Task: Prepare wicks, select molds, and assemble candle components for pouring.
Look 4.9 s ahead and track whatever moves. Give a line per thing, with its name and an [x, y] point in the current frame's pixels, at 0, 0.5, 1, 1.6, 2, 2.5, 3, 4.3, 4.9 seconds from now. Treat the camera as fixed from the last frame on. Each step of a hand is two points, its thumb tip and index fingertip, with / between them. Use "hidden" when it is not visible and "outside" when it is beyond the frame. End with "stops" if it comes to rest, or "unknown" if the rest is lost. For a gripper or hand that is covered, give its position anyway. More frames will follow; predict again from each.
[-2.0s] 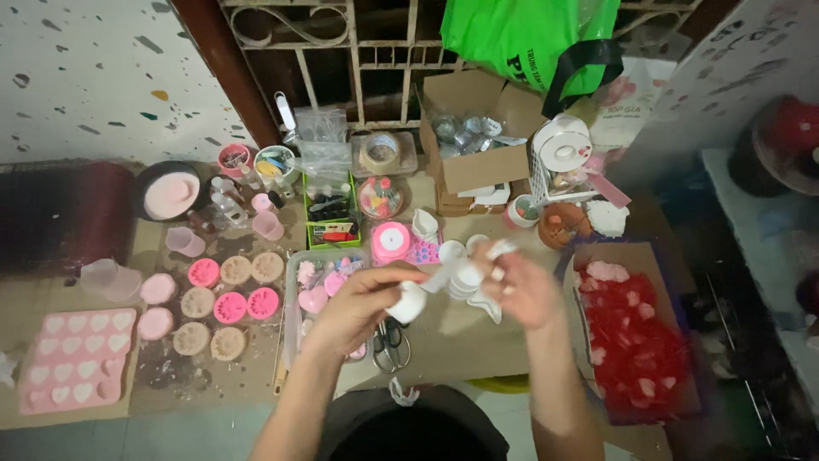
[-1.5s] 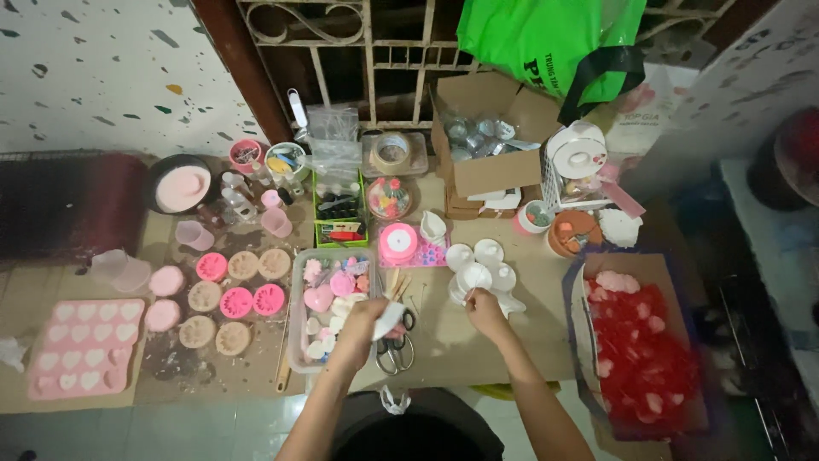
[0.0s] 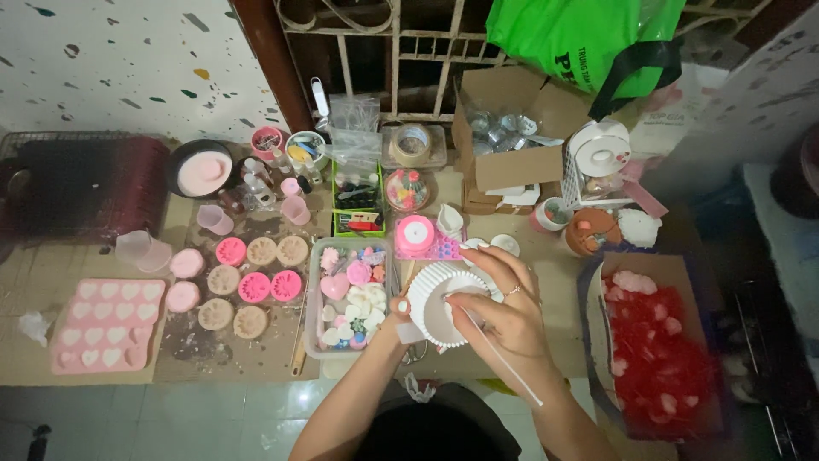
white roll of wick stickers: [408, 330] [411, 330] [412, 315] [433, 305] [345, 308] [340, 304] [339, 310] [410, 326] [423, 331]
white ribbed candle cup: [447, 303] [448, 303] [445, 293] [476, 263] [501, 345] [487, 329] stops
white candle wick: [499, 355] [497, 353] [498, 315] [501, 259] [501, 347] [487, 334] [492, 334] hidden hidden
white candle wick: hidden hidden hidden hidden hidden hidden hidden [453, 293] [481, 271]
left hand: [404, 308]/[456, 273] [410, 307]/[460, 274] [411, 295]/[458, 272] [421, 257]/[448, 277] [327, 285]/[351, 293] [331, 291]/[338, 287] [326, 295]/[335, 294] [424, 292]/[439, 285] [440, 292]/[441, 288]
right hand: [457, 315]/[451, 300] [454, 313]/[454, 299] [452, 298]/[455, 289] [466, 298]/[490, 229] [486, 352]/[517, 329] [468, 342]/[502, 321] [433, 321]/[434, 314] [466, 310]/[469, 307] [454, 298]/[452, 289]

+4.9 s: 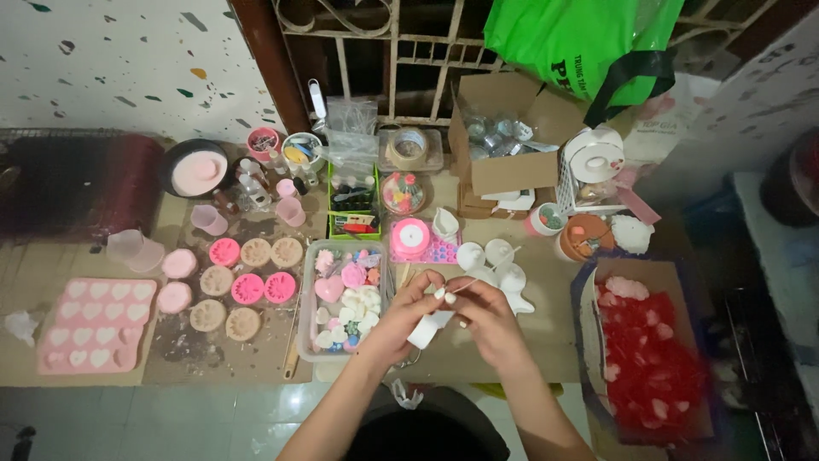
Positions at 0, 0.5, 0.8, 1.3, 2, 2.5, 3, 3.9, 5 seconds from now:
white roll of wick stickers: [424, 333] [425, 316] [434, 322] [436, 300] [438, 297] [446, 302] [449, 311] [446, 314] [403, 336]
white candle wick: [481, 273] [523, 279] [507, 269] [529, 270] [536, 290] [532, 315] [544, 314] [525, 263] [496, 314]
left hand: [441, 293]/[441, 290] [412, 264]/[444, 292] [437, 283]/[452, 295] [437, 314]/[455, 280] [437, 313]/[459, 274] [449, 321]/[451, 261] [454, 335]/[446, 260] [450, 341]/[447, 249] [405, 311]/[416, 301]
right hand: [454, 300]/[452, 290] [480, 310]/[481, 302] [457, 308]/[456, 300] [487, 284]/[482, 276] [471, 290]/[472, 279] [474, 289]/[480, 276] [472, 295]/[477, 284] [485, 292]/[483, 288] [472, 291]/[473, 291]

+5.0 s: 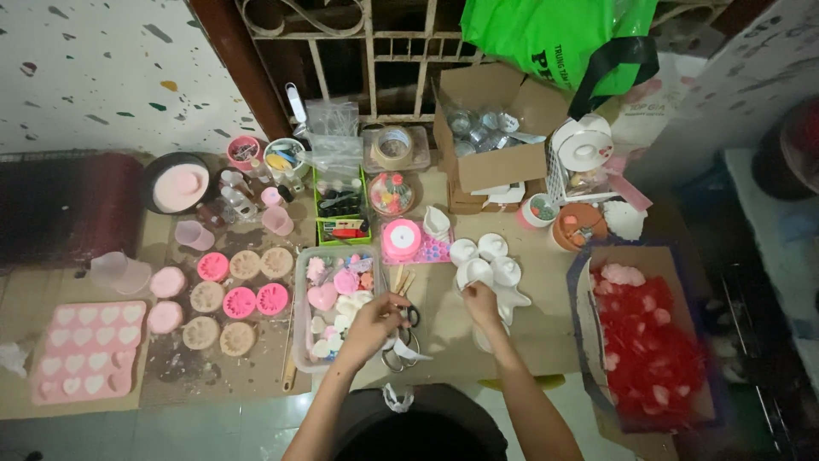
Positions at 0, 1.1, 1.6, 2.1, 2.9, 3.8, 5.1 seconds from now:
white roll of wick stickers: [397, 343] [402, 378] [404, 381] [411, 341] hidden hidden hidden
white ribbed candle cup: [477, 274] [425, 309] [429, 310] [422, 299] [555, 322] [453, 280] [450, 284]
white ribbed candle cup: hidden hidden hidden hidden [462, 279] [415, 339] [453, 340]
white candle wick: [490, 311] [477, 355] [467, 343] [449, 301] [589, 323] [462, 276] [452, 283]
left hand: [397, 318]/[408, 306] [383, 304]/[441, 296] [390, 309]/[439, 296] [390, 289]/[430, 291] [462, 301]/[461, 285] [412, 360]/[410, 354] [420, 356]/[417, 349]
right hand: [465, 290]/[466, 289] [429, 329]/[425, 317] [428, 325]/[423, 312] [424, 310]/[423, 300] [545, 345]/[576, 308] [441, 297]/[470, 266] [413, 294]/[412, 290]

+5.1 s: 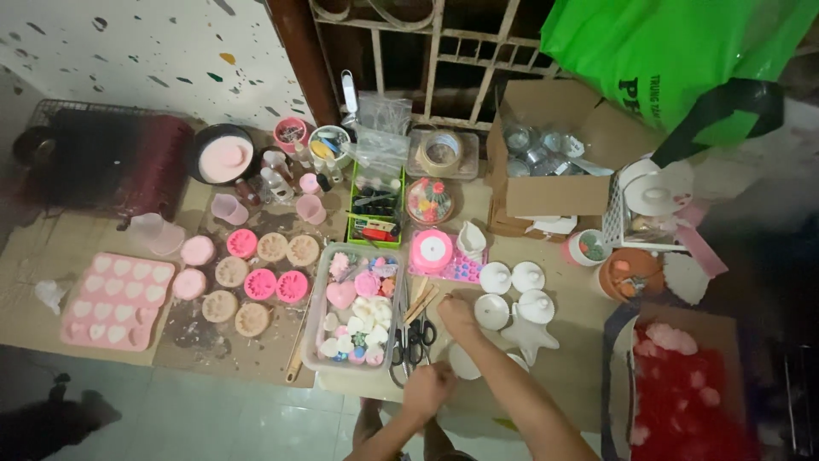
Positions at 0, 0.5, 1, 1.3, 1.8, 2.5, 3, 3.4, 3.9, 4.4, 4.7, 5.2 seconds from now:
white roll of wick stickers: hidden [430, 306] [563, 383] [565, 397] [569, 416] [570, 416] [571, 397] [560, 397] [548, 386] [526, 364] [421, 331] [395, 373]
white candle wick: hidden [531, 286] outside outside outside outside outside outside [708, 423] [640, 367] [516, 358] [504, 368]
left hand: [450, 376]/[447, 368] [416, 312]/[424, 272] [548, 406]/[553, 317] [581, 429]/[590, 342] [581, 454]/[594, 358] [586, 451]/[588, 356] [579, 425]/[583, 341] [569, 426]/[578, 348] [562, 423]/[578, 335] [522, 385]/[541, 312] [410, 288]/[433, 316] [414, 345]/[417, 344]
right hand: [450, 307]/[450, 302] [522, 292]/[518, 284] [584, 420]/[589, 413] [617, 425]/[620, 413] [634, 429]/[636, 417] [621, 419]/[638, 414] [625, 405]/[637, 398] [620, 404]/[623, 399] [606, 385]/[610, 378] [601, 383]/[596, 373] [498, 379]/[500, 375] [479, 391]/[478, 381]

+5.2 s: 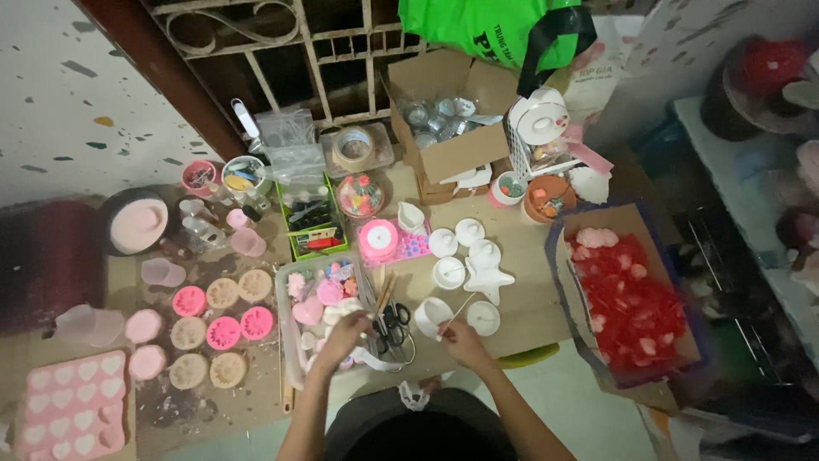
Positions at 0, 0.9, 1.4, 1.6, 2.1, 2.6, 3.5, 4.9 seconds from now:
white roll of wick stickers: [361, 350] [383, 358] [384, 361] [385, 360] [387, 356] [373, 348] [287, 390] [260, 363]
white ribbed candle cup: [433, 316] [408, 315] [408, 317] [409, 317] [405, 323] [430, 303] [404, 268] [401, 263]
white candle wick: [457, 312] [458, 357] [447, 354] [450, 346] [449, 345] [434, 303] [405, 270] [403, 258]
white round knobbed lid: [484, 254] [484, 254] [484, 254] [484, 254] [484, 254] [484, 254] [484, 254] [481, 231]
left hand: [370, 318]/[374, 318] [386, 317]/[418, 306] [386, 326]/[420, 305] [393, 323]/[419, 304] [389, 314]/[425, 312] [359, 304]/[384, 315] [258, 374]/[288, 369] [228, 363]/[251, 346]
right hand: [441, 340]/[438, 332] [421, 321]/[416, 309] [417, 325]/[415, 311] [418, 321]/[414, 310] [430, 326]/[430, 307] [422, 324]/[441, 281] [406, 293]/[417, 270] [476, 237]/[481, 228]

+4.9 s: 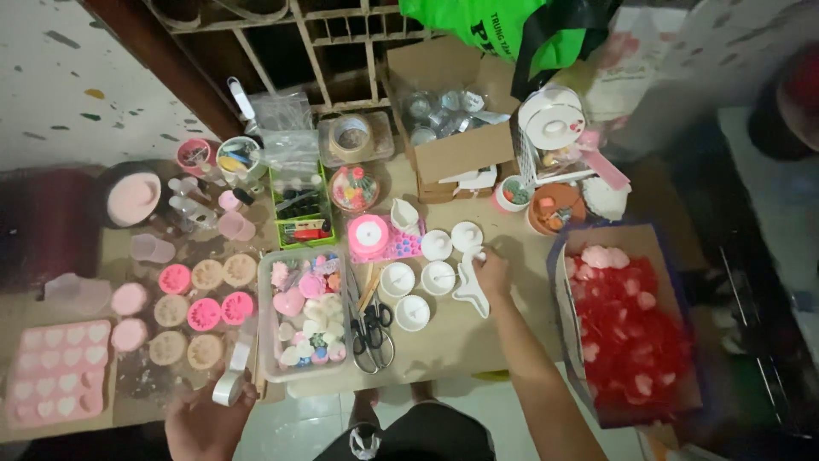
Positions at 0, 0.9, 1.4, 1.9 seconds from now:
white roll of wick stickers: [229, 387] [223, 415] [239, 389] [294, 329]
white star-shaped dish: [471, 289] [471, 289] [472, 292] outside
white round knobbed lid: [476, 260] [484, 231] [485, 240] [485, 240]
left hand: [192, 387]/[222, 366] [193, 420]/[214, 394] [212, 386]/[231, 368] [273, 313]/[281, 293]
right hand: [474, 259]/[481, 249] [492, 237]/[494, 225] [490, 295]/[492, 292] [687, 416]/[707, 396]

